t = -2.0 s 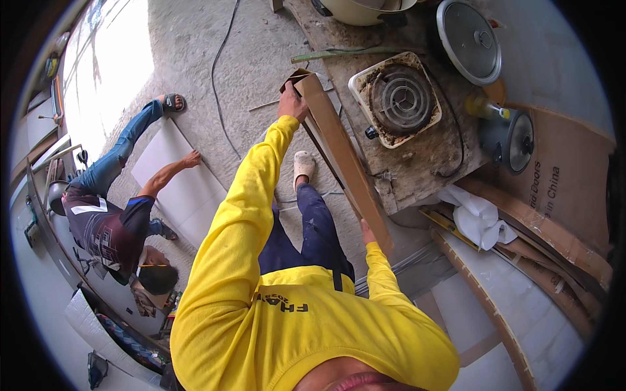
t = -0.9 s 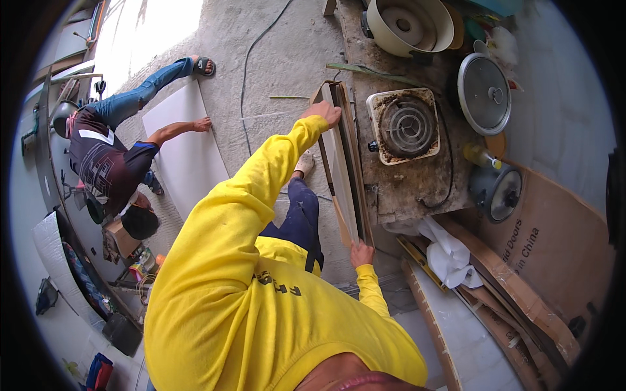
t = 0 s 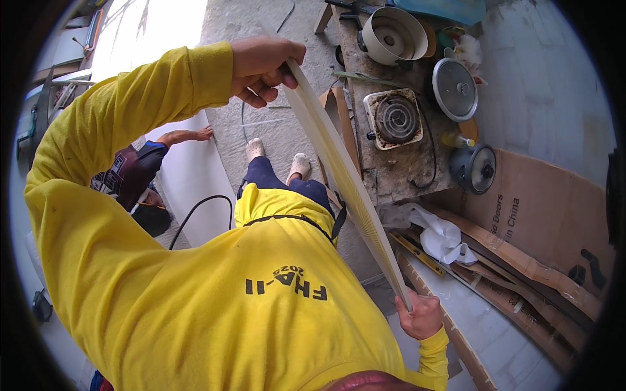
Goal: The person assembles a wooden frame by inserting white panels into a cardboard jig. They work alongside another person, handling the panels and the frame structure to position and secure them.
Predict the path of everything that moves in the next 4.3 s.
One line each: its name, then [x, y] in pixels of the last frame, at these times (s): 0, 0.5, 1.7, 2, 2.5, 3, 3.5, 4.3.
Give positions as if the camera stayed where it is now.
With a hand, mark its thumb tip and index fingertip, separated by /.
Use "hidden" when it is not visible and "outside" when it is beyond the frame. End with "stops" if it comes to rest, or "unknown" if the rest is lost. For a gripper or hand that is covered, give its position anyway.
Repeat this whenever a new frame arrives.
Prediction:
large white square tile: [347, 181] [266, 140] [246, 107] [247, 111] [243, 120] [245, 120] [252, 126] [198, 96]
left hand: [302, 62]/[292, 85] [228, 72]/[227, 84] [220, 45]/[224, 55] [225, 61]/[227, 71] [218, 79]/[219, 86] [218, 83]/[218, 89] [214, 92]/[216, 99] [160, 75]/[164, 83]
right hand: [400, 299]/[402, 287] [320, 215]/[324, 207] [297, 156]/[307, 157] [296, 164]/[307, 165] [304, 173]/[308, 169] [318, 178]/[318, 171] [329, 178]/[331, 171] [262, 118]/[264, 114]

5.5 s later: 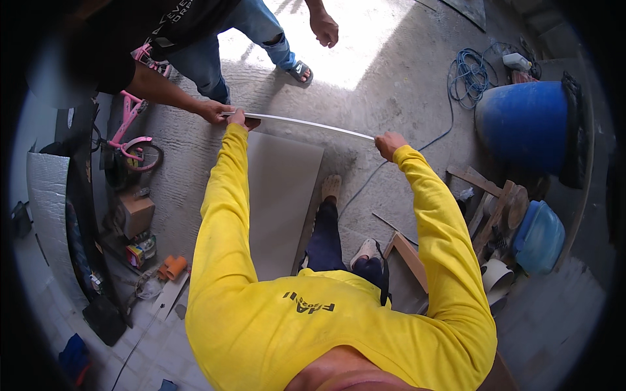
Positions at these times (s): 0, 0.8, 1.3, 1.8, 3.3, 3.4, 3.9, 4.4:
flat brown cardboard box: [408, 262] [408, 262] [408, 262] [408, 262] [391, 295] [391, 298] [398, 300] [386, 295]
large white square tile: [305, 123] [364, 122] [380, 130] [401, 133] [446, 310] stops
left hand: [244, 113]/[242, 113] [247, 104]/[249, 104] [244, 105]/[250, 106] [256, 105]/[260, 116] [428, 272]/[427, 264] [428, 272]/[428, 264] [417, 271]/[416, 259] [416, 260]/[417, 254]
right hand: [382, 145]/[382, 146] [381, 144]/[380, 144] [376, 146]/[376, 147] [378, 125]/[378, 121] [389, 326]/[392, 328] [391, 327]/[393, 329] [395, 331]/[393, 332] [372, 337]/[370, 340]

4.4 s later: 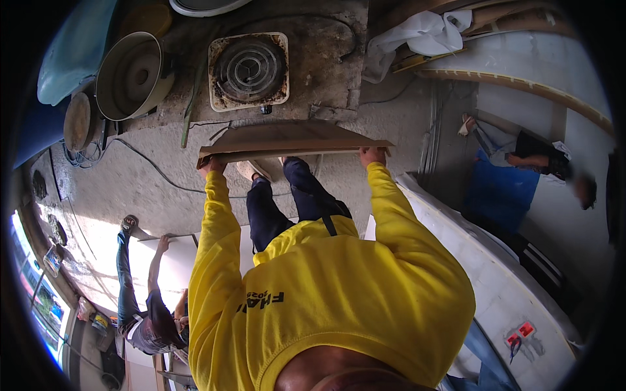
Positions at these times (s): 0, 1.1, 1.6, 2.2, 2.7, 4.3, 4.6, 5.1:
flat brown cardboard box: [293, 139] [293, 147] [290, 148] [270, 173] stops
large white square tile: [293, 154] hidden [296, 164] [289, 229] [251, 287] [328, 305] [317, 306] [292, 313]
left hand: [215, 153]/[211, 151] [216, 156]/[220, 158] [218, 165]/[224, 166] [199, 270]/[207, 261] [172, 323]/[180, 308] [216, 345]/[221, 329] [215, 344]/[220, 326] [202, 339]/[206, 325]
right hand: [363, 148]/[371, 145] [375, 145]/[375, 146] [383, 153]/[380, 152] [424, 196]/[418, 194] [421, 251]/[415, 246] [443, 269]/[435, 266] [434, 275]/[426, 272] [413, 288]/[407, 285]

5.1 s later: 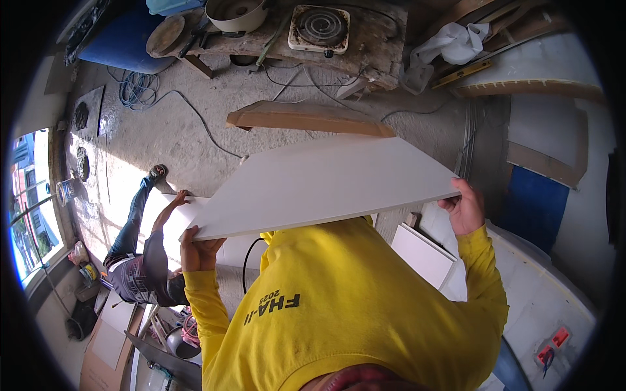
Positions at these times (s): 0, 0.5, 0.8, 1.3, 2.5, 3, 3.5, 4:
large white square tile: [323, 181] [232, 193] [193, 188] [183, 174] [183, 160] [185, 151] [185, 155] [179, 161]
left hand: [193, 226]/[206, 216] [141, 201]/[154, 194] [126, 185]/[139, 183] [135, 177]/[142, 179] [141, 169]/[149, 171] [139, 162]/[146, 161] [141, 165]/[148, 166] [141, 173]/[148, 174]
right hand: [457, 178]/[450, 180] [387, 227]/[380, 225] [328, 228]/[324, 226] [272, 183]/[272, 181] [245, 128]/[245, 128] [245, 109]/[246, 112] [244, 120]/[243, 122] [234, 133]/[236, 136]

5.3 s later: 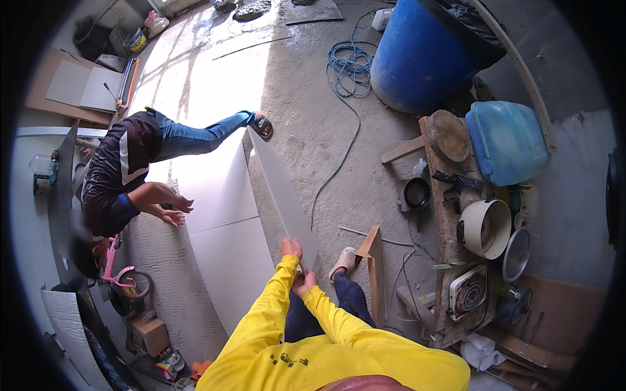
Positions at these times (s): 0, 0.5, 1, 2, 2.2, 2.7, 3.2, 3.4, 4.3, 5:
flat brown cardboard box: [374, 274] [374, 274] [374, 274] [393, 250] [392, 208] [386, 174] [384, 168] [385, 166] [354, 196] [354, 196]
large white square tile: [286, 200] [275, 202] [270, 210] [274, 209] [275, 211] [273, 209] [272, 202] [268, 198] [275, 214] [279, 210]
left hand: [297, 238]/[291, 239] [284, 241]/[279, 243] [272, 248]/[268, 247] [269, 251]/[262, 251] [268, 251]/[261, 250] [266, 253]/[259, 253] [270, 254]/[265, 254] [271, 252]/[266, 250] [281, 256]/[276, 252] [293, 279]/[295, 295]
right hand: [308, 266]/[301, 267] [293, 270]/[285, 276] [355, 296]/[366, 280] [435, 253]/[442, 246] [438, 182]/[446, 172] [422, 123]/[426, 114] [399, 135]/[401, 120] [372, 170]/[370, 158] [250, 134]/[253, 121] [271, 143]/[279, 147]

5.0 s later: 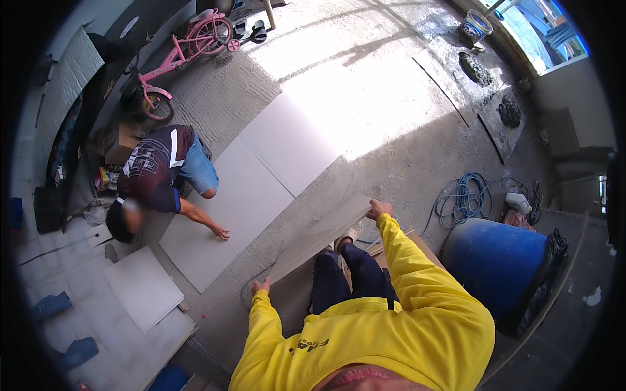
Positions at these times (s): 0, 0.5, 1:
large white square tile: [318, 238] [320, 239] [336, 235]
left hand: [268, 276]/[255, 281] [271, 274]/[279, 281] [281, 283]/[284, 290]
right hand: [372, 200]/[372, 207] [367, 206]/[367, 213] [385, 206]/[388, 207]

